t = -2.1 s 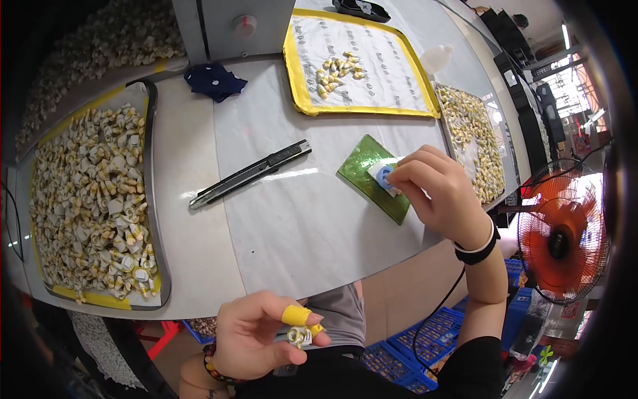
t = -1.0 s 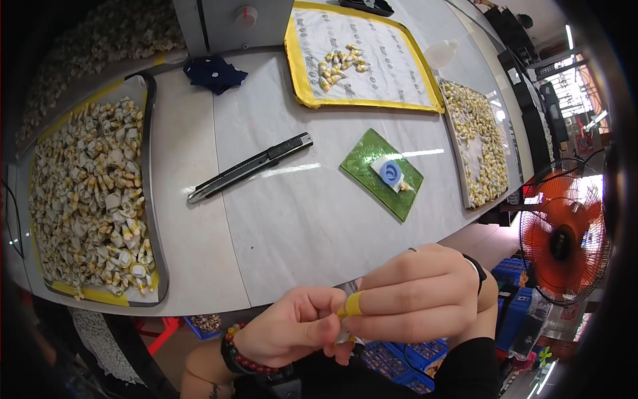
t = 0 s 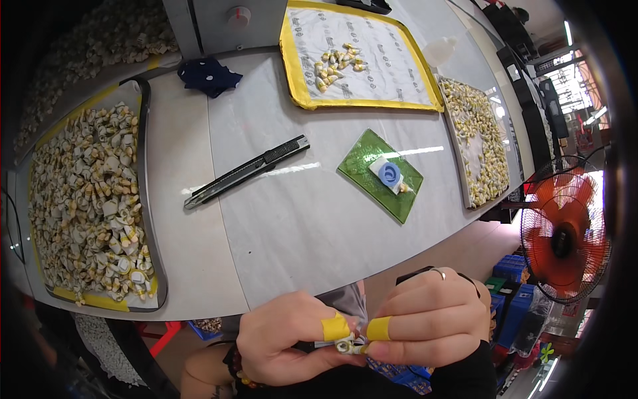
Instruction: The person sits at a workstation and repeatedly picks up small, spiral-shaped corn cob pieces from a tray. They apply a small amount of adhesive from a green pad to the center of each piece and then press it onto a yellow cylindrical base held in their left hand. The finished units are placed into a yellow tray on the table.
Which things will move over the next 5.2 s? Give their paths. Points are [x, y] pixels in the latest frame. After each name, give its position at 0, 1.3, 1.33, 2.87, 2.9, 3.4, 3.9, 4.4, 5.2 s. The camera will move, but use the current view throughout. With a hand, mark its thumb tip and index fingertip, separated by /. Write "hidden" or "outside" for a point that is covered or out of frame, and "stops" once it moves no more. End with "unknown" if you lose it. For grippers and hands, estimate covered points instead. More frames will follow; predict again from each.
white and yellow figurine torso: [348, 345] [300, 347] [298, 346] [336, 351] [336, 351] [347, 354] [346, 332] [346, 340] [345, 348]
small yellow-striped figurine arm: [361, 350] [317, 357] [316, 356] [356, 356] [356, 357] [363, 362] [361, 341] [338, 350] hidden
small yellow-striped figurine arm: hidden hidden hidden [366, 338] [364, 338] [357, 348] [362, 325] [352, 356] [357, 362]
left hand: [357, 357]/[351, 327] [309, 371]/[305, 327] [308, 370]/[305, 326] [343, 362]/[342, 336] [345, 362]/[342, 336] [362, 363]/[338, 342] [356, 342]/[342, 317] [348, 358]/[350, 323] [351, 361]/[351, 332]
right hand: [384, 346]/[374, 344] [458, 168]/[452, 161] [449, 175]/[443, 168] [371, 332]/[383, 328] [368, 335]/[382, 331] [354, 345]/[372, 345] [363, 325]/[370, 322] [359, 350]/[366, 337] [362, 356]/[364, 342]

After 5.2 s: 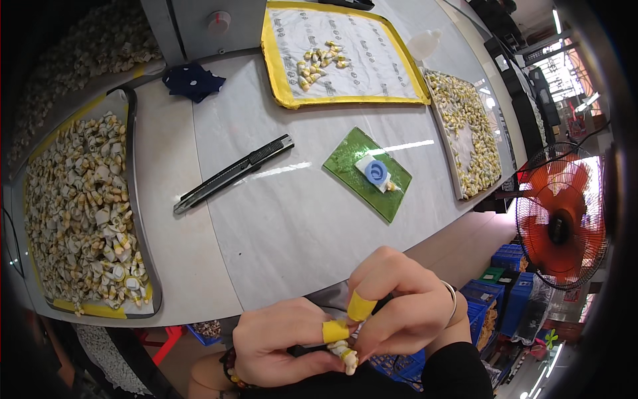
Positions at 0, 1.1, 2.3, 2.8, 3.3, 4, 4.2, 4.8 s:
white and yellow figurine torso: hidden hidden [276, 365] [263, 325] [277, 337] [328, 326] [330, 332] [337, 337]
small yellow-striped figurine arm: hidden hidden [346, 66] [365, 114] [384, 175] [348, 317] [348, 322] [347, 336]
left hand: [346, 360]/[343, 331] [56, 137]/[53, 110] [281, 352]/[289, 370] [230, 316]/[284, 335] [252, 361]/[304, 317] [305, 319]/[340, 317] [304, 326]/[346, 326] [339, 358]/[342, 327]
right hand: [356, 354]/[356, 340] [381, 318]/[394, 289] [353, 67]/[343, 64] [404, 174]/[403, 167] [401, 180]/[395, 175] [375, 298]/[361, 295] [357, 315]/[346, 307] [368, 335]/[354, 330]

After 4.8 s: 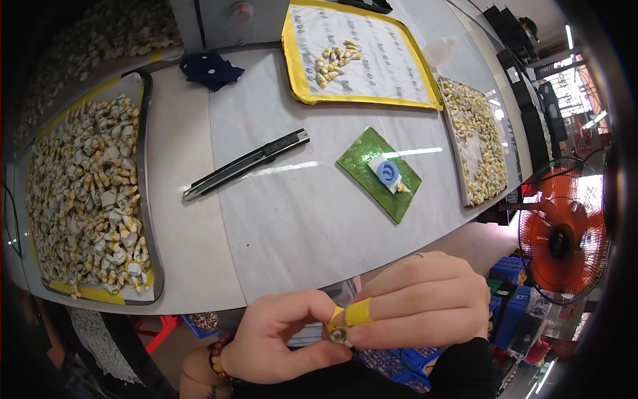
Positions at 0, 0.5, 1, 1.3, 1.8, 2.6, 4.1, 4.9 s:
white and yellow figurine torso: [340, 335] [335, 339] [296, 340] [281, 331] [288, 341] [298, 349] [333, 344] [335, 355]
small yellow-striped figurine arm: [352, 334] [350, 345] [311, 351] [296, 342] [303, 353] [318, 360] [347, 359] [337, 366]
small yellow-striped figurine arm: hidden hidden hidden hidden [469, 151] [397, 183] [349, 344] [351, 373]
left hand: [341, 357]/[346, 325] [351, 352]/[343, 319] [304, 374]/[308, 315] [294, 364]/[293, 309] [295, 368]/[291, 317] [313, 364]/[304, 329] [342, 345]/[332, 316] [336, 366]/[337, 350]
right hand: [373, 334]/[360, 328] [373, 340]/[367, 341] [489, 157]/[490, 150] [479, 166]/[480, 160] [473, 159]/[472, 147] [406, 190]/[407, 186] [350, 344]/[361, 342] [349, 369]/[341, 353]

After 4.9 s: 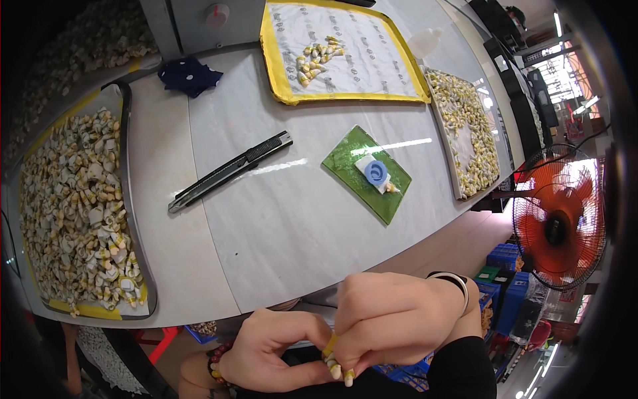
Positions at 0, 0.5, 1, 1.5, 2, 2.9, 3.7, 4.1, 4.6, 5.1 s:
white and yellow figurine torso: [332, 359] [339, 361] [189, 344] hidden hidden hidden hidden hidden hidden hidden
white and yellow figurine torso: hidden hidden hidden hidden hidden [271, 383] [303, 334] [324, 332] [335, 337] [298, 332]
small yellow-striped figurine arm: [335, 370] [338, 370] [205, 356] hidden hidden hidden hidden hidden hidden hidden
small yellow-striped figurine arm: hidden hidden hidden hidden hidden [401, 175] [384, 180] [337, 324] [329, 332] [321, 340]
left hand: [334, 370]/[334, 355] [336, 372]/[334, 357] [179, 365]/[168, 338] [75, 85]/[61, 74] outside/[212, 384] outside/[292, 373] [268, 341]/[318, 321] [299, 321]/[327, 329] [316, 320]/[347, 326] [287, 346]/[299, 312]
right hand: [347, 374]/[337, 359] [357, 375]/[351, 360] [367, 367]/[355, 349] [408, 315]/[410, 301] [379, 98]/[372, 82] [408, 175]/[409, 168] [405, 188]/[395, 177] [360, 306]/[355, 312] [353, 320]/[344, 318] [491, 151]/[492, 141]

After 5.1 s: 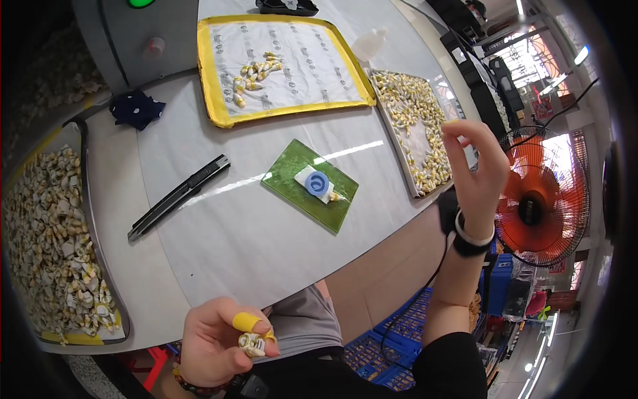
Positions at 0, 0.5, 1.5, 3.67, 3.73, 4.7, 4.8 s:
white and yellow figurine torso: [251, 345] [258, 348] [249, 355] [282, 349] [289, 353] hidden hidden
small yellow-striped figurine arm: [273, 352] [269, 358] [264, 363] [278, 361] [285, 363] hidden hidden
small yellow-striped figurine arm: hidden hidden [328, 181] [293, 363] [299, 367] hidden hidden
left hand: [241, 358]/[252, 326] [257, 370]/[262, 327] [245, 376]/[259, 336] [301, 372]/[282, 335] [292, 370]/[288, 336] [90, 338]/[67, 305] [28, 242]/[15, 204]
right hand: [441, 145]/[441, 134] [412, 144]/[414, 143] [343, 184]/[341, 177] [313, 349]/[304, 341] [313, 355]/[304, 345] [342, 350]/[335, 321] [339, 339]/[338, 311]

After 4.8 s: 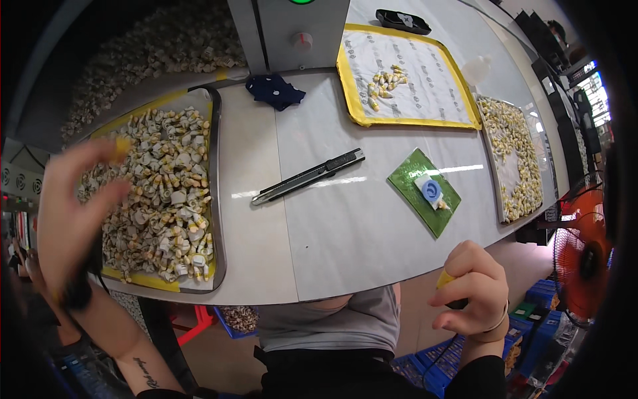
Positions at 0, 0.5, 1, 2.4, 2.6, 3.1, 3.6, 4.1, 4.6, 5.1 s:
white and yellow figurine torso: hidden hidden [147, 80] [335, 328] [340, 338] [343, 326] [351, 310] [372, 318] [371, 330] [378, 333]
small yellow-striped figurine arm: hidden hidden hidden [448, 194] [448, 193] [434, 192] [438, 197] [384, 291] [386, 318] [387, 341]
left hand: [137, 177]/[130, 140] [178, 67]/[160, 55] [142, 77]/[152, 64] [311, 343]/[357, 313] [316, 355]/[361, 324] [325, 332]/[357, 311] [328, 305]/[364, 303] [350, 302]/[383, 318] [357, 311]/[385, 320] [377, 354]/[377, 314]
right hand: [422, 326]/[430, 299] [435, 304]/[447, 290] [426, 118]/[420, 95] [460, 197]/[457, 192] [460, 196]/[458, 192] [449, 195]/[445, 191] [457, 202]/[447, 195] [403, 306]/[397, 294] [396, 316]/[393, 301] [416, 329]/[400, 330]

